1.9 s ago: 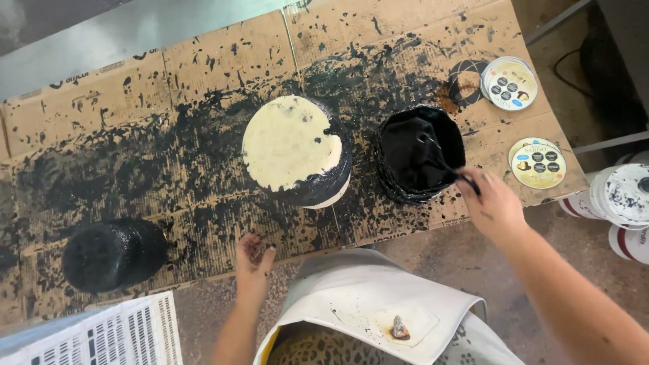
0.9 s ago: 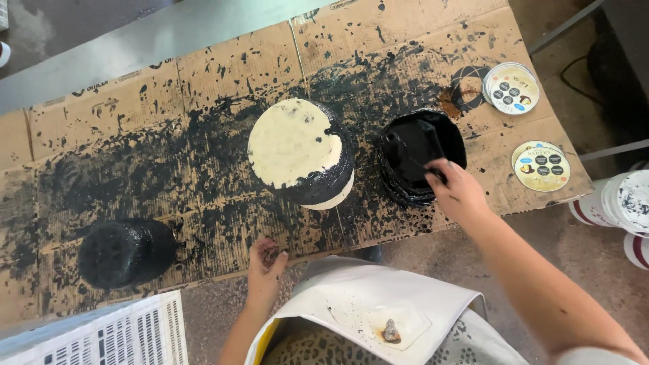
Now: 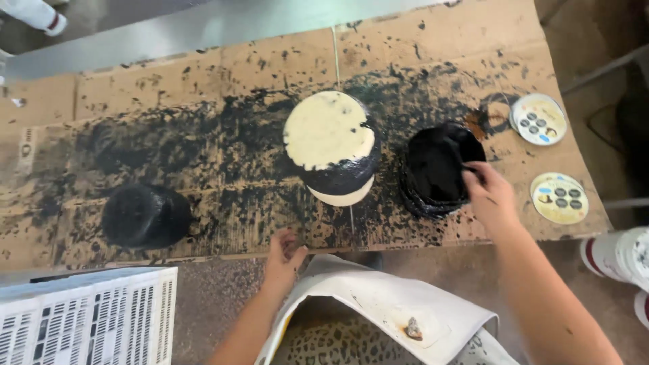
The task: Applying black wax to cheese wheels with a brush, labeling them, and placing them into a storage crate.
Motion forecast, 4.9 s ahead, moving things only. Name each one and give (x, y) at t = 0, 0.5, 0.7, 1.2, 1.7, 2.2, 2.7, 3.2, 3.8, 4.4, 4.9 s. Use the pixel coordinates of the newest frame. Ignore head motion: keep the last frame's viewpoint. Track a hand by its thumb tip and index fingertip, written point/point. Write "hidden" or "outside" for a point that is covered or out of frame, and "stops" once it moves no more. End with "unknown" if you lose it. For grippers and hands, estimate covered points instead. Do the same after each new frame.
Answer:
small wax-coated paint roller: (451, 162) (429, 134) (369, 94) (388, 108) (367, 88) (326, 88) (300, 103) (301, 117) (299, 139) (340, 100) (326, 99)
left hand: (304, 245)/(290, 232) (292, 241)/(282, 230) (282, 246)/(272, 234) (263, 242)/(257, 231) (263, 235)/(258, 223) (258, 233)/(255, 222) (253, 233)/(251, 220) (254, 234)/(251, 221) (249, 234)/(248, 220) (248, 236)/(244, 222) (267, 233)/(263, 222)
right hand: (465, 174)/(465, 166) (455, 167)/(451, 150) (405, 125)/(398, 117) (429, 127)/(423, 124) (406, 83)/(408, 85) (356, 81)/(359, 79) (331, 116)/(334, 107) (360, 163)/(328, 133) (350, 192)/(322, 159) (366, 118)/(372, 109) (362, 129)/(358, 110)

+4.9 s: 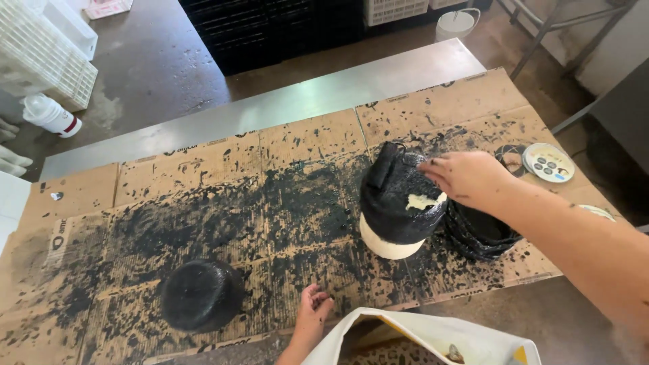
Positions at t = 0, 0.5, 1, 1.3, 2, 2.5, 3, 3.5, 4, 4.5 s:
small wax-coated paint roller: (393, 160) (402, 186) (436, 162) (459, 200) (433, 210) (475, 146) (429, 139) (460, 193) (419, 160) (423, 160)
cheese wheel with black wax coating: (404, 197) (404, 197) (404, 197) (404, 197) (404, 197) (404, 197) (404, 196) (390, 202) (401, 200) (401, 198)
left hand: (328, 298)/(318, 288) (344, 292)/(333, 282) (345, 294)/(333, 286) (341, 298)/(332, 292) (343, 297)/(330, 286) (359, 258)/(342, 237) (379, 227)/(365, 210) (330, 185)/(347, 181) (327, 225)/(336, 213) (347, 237)/(342, 221)
right hand: (434, 180)/(422, 166) (466, 207)/(437, 191) (484, 188)/(469, 175) (498, 233)/(487, 218) (468, 250)/(459, 229) (488, 184)/(487, 170) (441, 167)/(439, 158) (479, 227)/(475, 214) (451, 182)/(442, 177) (460, 187)/(446, 178)

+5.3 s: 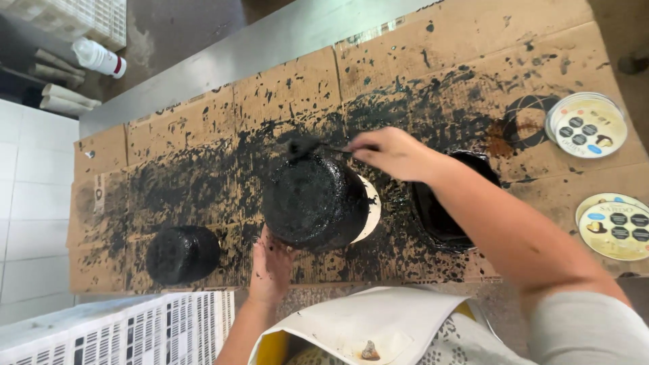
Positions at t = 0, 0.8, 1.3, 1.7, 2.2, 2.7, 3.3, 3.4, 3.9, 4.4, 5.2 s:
small wax-coated paint roller: (316, 147) (373, 140) (401, 183) (490, 182) (384, 220) (383, 230) (380, 235) (398, 232) (395, 216) (390, 206) (490, 234)
left hand: (257, 241)/(274, 215) (245, 221)/(264, 195) (257, 201)/(271, 178) (238, 245)/(272, 222) (247, 251)/(281, 226) (251, 253)/(286, 229) (257, 245)/(284, 227) (256, 246)/(284, 228) (256, 247)/(284, 230) (256, 251)/(286, 230) (264, 264)/(290, 237)
right hand: (358, 155)/(349, 156) (385, 183)/(383, 164) (430, 216)/(424, 196) (497, 238)/(503, 216) (410, 252)/(404, 238) (402, 264)/(397, 251) (402, 269)/(397, 255) (419, 268)/(416, 253) (417, 250)/(417, 236) (429, 229)/(427, 218) (514, 270)/(516, 256)

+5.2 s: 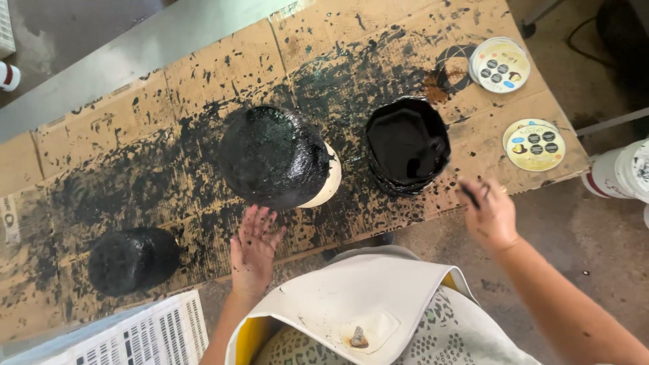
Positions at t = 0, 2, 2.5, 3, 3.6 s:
small wax-coated paint roller: (438, 167) (438, 193) stops
round cheese label: (501, 66) (257, 136) (267, 148) (276, 146) (270, 147)
left hand: (230, 235)/(253, 206) (236, 252)/(254, 227) (211, 272)/(230, 247) (193, 273)/(216, 250) (164, 278)/(190, 255)
right hand: (462, 195)/(462, 181) (290, 155)/(279, 151) (279, 158)/(264, 152) (267, 146)/(250, 130) (254, 155)/(245, 143)

